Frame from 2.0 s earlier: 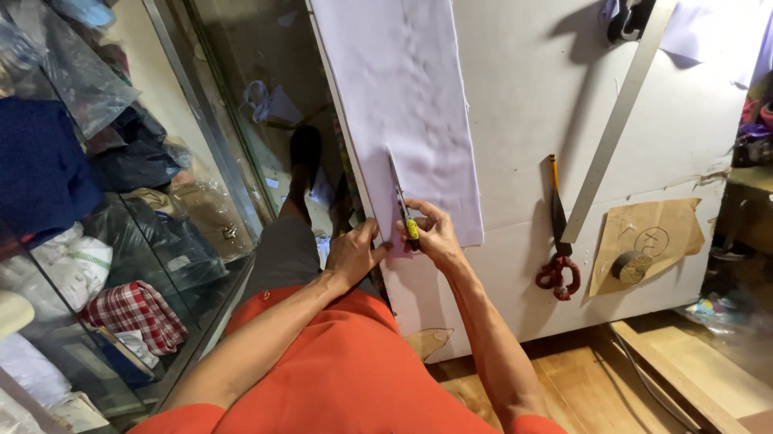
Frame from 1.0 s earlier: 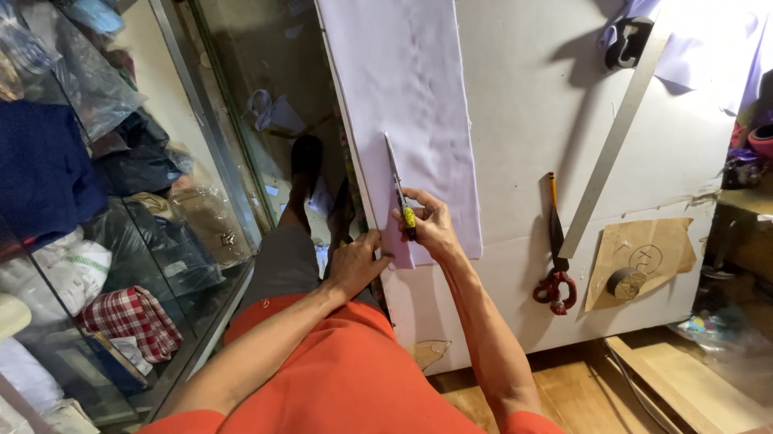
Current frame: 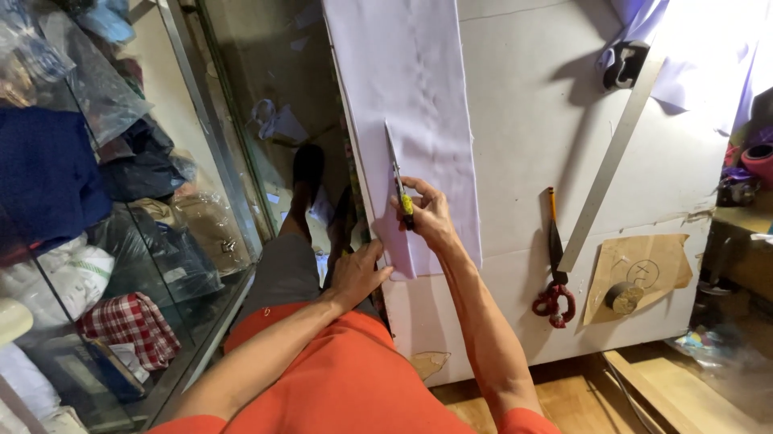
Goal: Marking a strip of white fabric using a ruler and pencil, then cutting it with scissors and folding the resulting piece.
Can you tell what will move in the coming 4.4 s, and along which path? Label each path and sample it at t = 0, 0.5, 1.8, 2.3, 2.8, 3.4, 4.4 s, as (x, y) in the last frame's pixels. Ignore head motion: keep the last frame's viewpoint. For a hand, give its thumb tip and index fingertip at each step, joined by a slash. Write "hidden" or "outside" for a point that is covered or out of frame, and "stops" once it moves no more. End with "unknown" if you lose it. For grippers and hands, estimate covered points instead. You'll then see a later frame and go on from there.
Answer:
yellow and black handled scissors: (401, 190) (399, 173) (392, 140) (387, 123) (383, 107) (379, 92) (374, 62)
right hand: (391, 199)/(396, 184) (388, 182)/(393, 168) (380, 146)/(384, 135) (375, 132)/(381, 120) (369, 114)/(377, 102) (365, 101)/(375, 90) (362, 69)/(366, 62)

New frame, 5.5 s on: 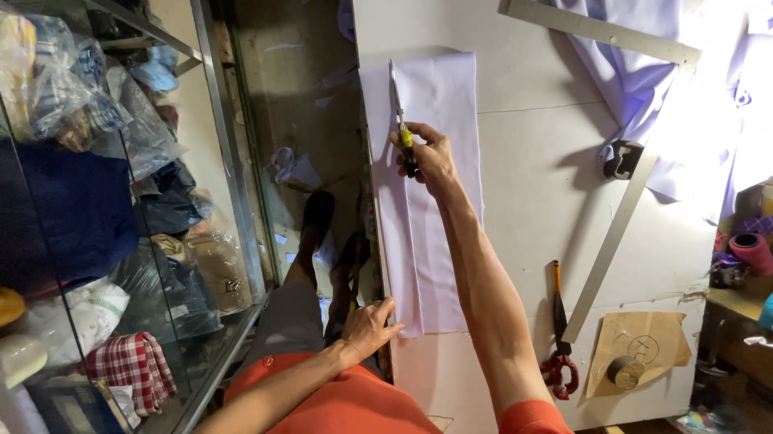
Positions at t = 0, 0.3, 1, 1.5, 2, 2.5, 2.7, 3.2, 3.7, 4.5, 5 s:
yellow and black handled scissors: (402, 129) (403, 130) (404, 126) (432, 243) (468, 250) (604, 296) (662, 315) (515, 400) (486, 407) (471, 383) (467, 379)
wide folded white fabric strip: (428, 193) (428, 193) (428, 193) (428, 193) (428, 193) (428, 193) (428, 193) (428, 193) (437, 217) (441, 235) (441, 235)
narrow white fabric strip: hidden hidden (389, 209) (384, 196) (397, 225) (589, 192) (547, 252) stops
left hand: (400, 326)/(386, 317) (400, 325)/(386, 316) (406, 330)/(400, 293) (391, 309)/(393, 302) (349, 310)/(345, 285) (361, 346)/(364, 331) (373, 352)/(378, 342) (420, 340)/(422, 338) (435, 330)/(433, 334) (426, 338)/(440, 333) (424, 337)/(439, 333)
right hand: (392, 136)/(395, 129) (390, 136)/(396, 128) (391, 133)/(397, 127) (420, 278)/(426, 231) (456, 262)/(487, 203) (648, 292)/(692, 296) (659, 324)/(692, 321) (508, 411)/(508, 388) (483, 429)/(478, 397) (468, 403)/(466, 372) (461, 401)/(464, 369)

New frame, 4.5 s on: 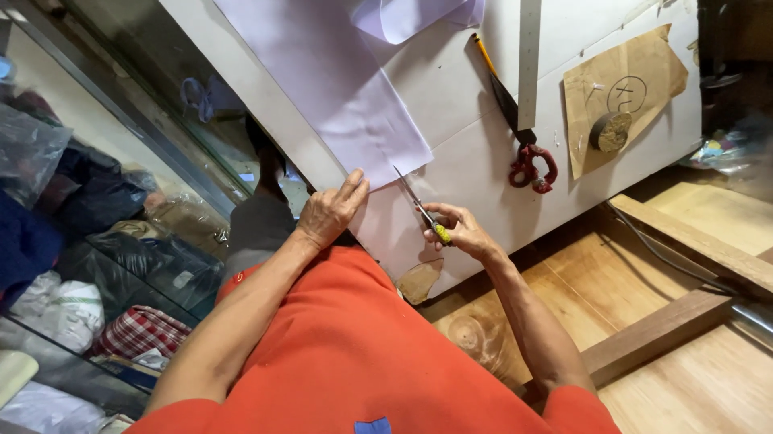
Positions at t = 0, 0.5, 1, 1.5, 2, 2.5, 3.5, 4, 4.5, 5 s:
yellow and black handled scissors: (426, 216) (424, 214) (425, 217) (419, 210) (415, 205) (415, 202) (407, 194) (402, 189) (396, 182) (393, 176)
right hand: (427, 236)/(421, 208) (421, 237)/(419, 207) (420, 237)/(418, 209) (414, 230)/(413, 201) (409, 224)/(409, 197) (411, 223)/(409, 197) (401, 214)/(401, 188) (395, 207)/(395, 181) (389, 201)/(390, 175) (385, 195)/(387, 171)

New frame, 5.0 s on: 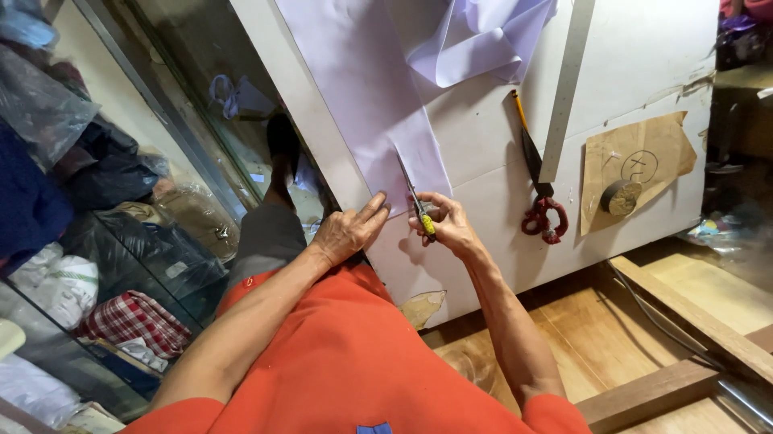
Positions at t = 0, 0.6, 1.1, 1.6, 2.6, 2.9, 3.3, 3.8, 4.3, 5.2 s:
yellow and black handled scissors: (418, 206) (413, 190) (410, 183) (406, 171) (404, 171) (407, 169) (404, 169) (400, 163) (398, 159) (388, 139)
left hand: (373, 221)/(385, 211) (372, 218)/(383, 211) (377, 217)/(381, 212) (374, 217)/(378, 216) (366, 216)/(368, 217) (368, 218)/(370, 218) (368, 219)/(374, 217) (362, 211)/(376, 206) (360, 205)/(374, 205) (356, 209)/(382, 195)
right hand: (408, 223)/(412, 200) (403, 207)/(408, 184) (399, 202)/(404, 177) (399, 192)/(404, 168) (396, 190)/(403, 169) (398, 188)/(406, 168) (398, 189)/(406, 168) (391, 180)/(397, 158) (389, 179)/(397, 156) (377, 158)/(384, 133)

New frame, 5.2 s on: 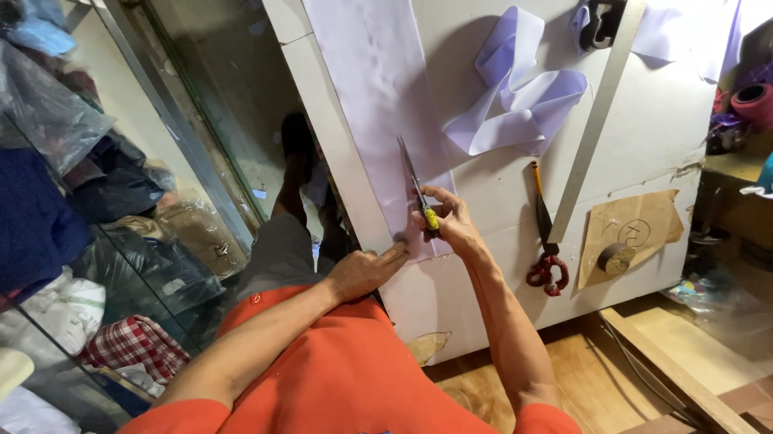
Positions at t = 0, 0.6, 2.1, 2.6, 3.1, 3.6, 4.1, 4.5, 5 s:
yellow and black handled scissors: (422, 200) (419, 188) (407, 145) (402, 130) (398, 116) (392, 103) (385, 87) (380, 70) (381, 69)
left hand: (385, 261)/(411, 252) (386, 262)/(407, 256) (388, 264)/(408, 253) (390, 263)/(408, 252) (390, 262)/(406, 252) (390, 264)/(408, 252) (389, 264)/(406, 252) (377, 258)/(403, 252) (334, 91)/(333, 75)
right hand: (411, 218)/(416, 193) (406, 206)/(415, 183) (398, 158)/(400, 138) (391, 144)/(396, 124) (386, 129)/(390, 111) (384, 118)/(386, 102) (373, 105)/(379, 86) (370, 84)/(370, 70) (366, 88)/(374, 67)

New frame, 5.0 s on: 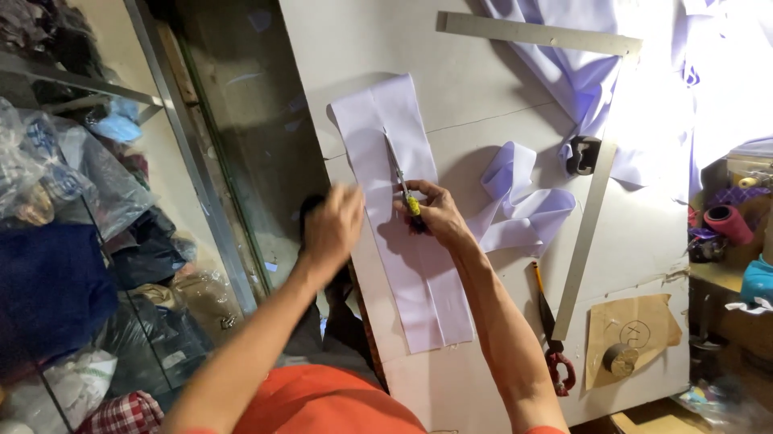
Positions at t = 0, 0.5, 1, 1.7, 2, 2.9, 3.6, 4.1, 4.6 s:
yellow and black handled scissors: (405, 192) (407, 187) (402, 177) (398, 165) (393, 154) (387, 142) (413, 147) (392, 151) (389, 141)
left hand: (363, 204)/(364, 191) (367, 120)/(358, 90) (369, 116)/(358, 85) (366, 115)/(358, 83) (366, 113)/(356, 81) (365, 116)/(355, 83) (355, 107)/(355, 87) (353, 112)/(348, 81) (354, 112)/(348, 82)
right hand: (392, 206)/(398, 188) (394, 204)/(398, 184) (392, 190)/(395, 174) (387, 181)/(393, 165) (382, 166)/(388, 151) (372, 154)/(380, 138) (398, 162)/(408, 143) (381, 156)/(389, 145) (386, 154)/(388, 140)

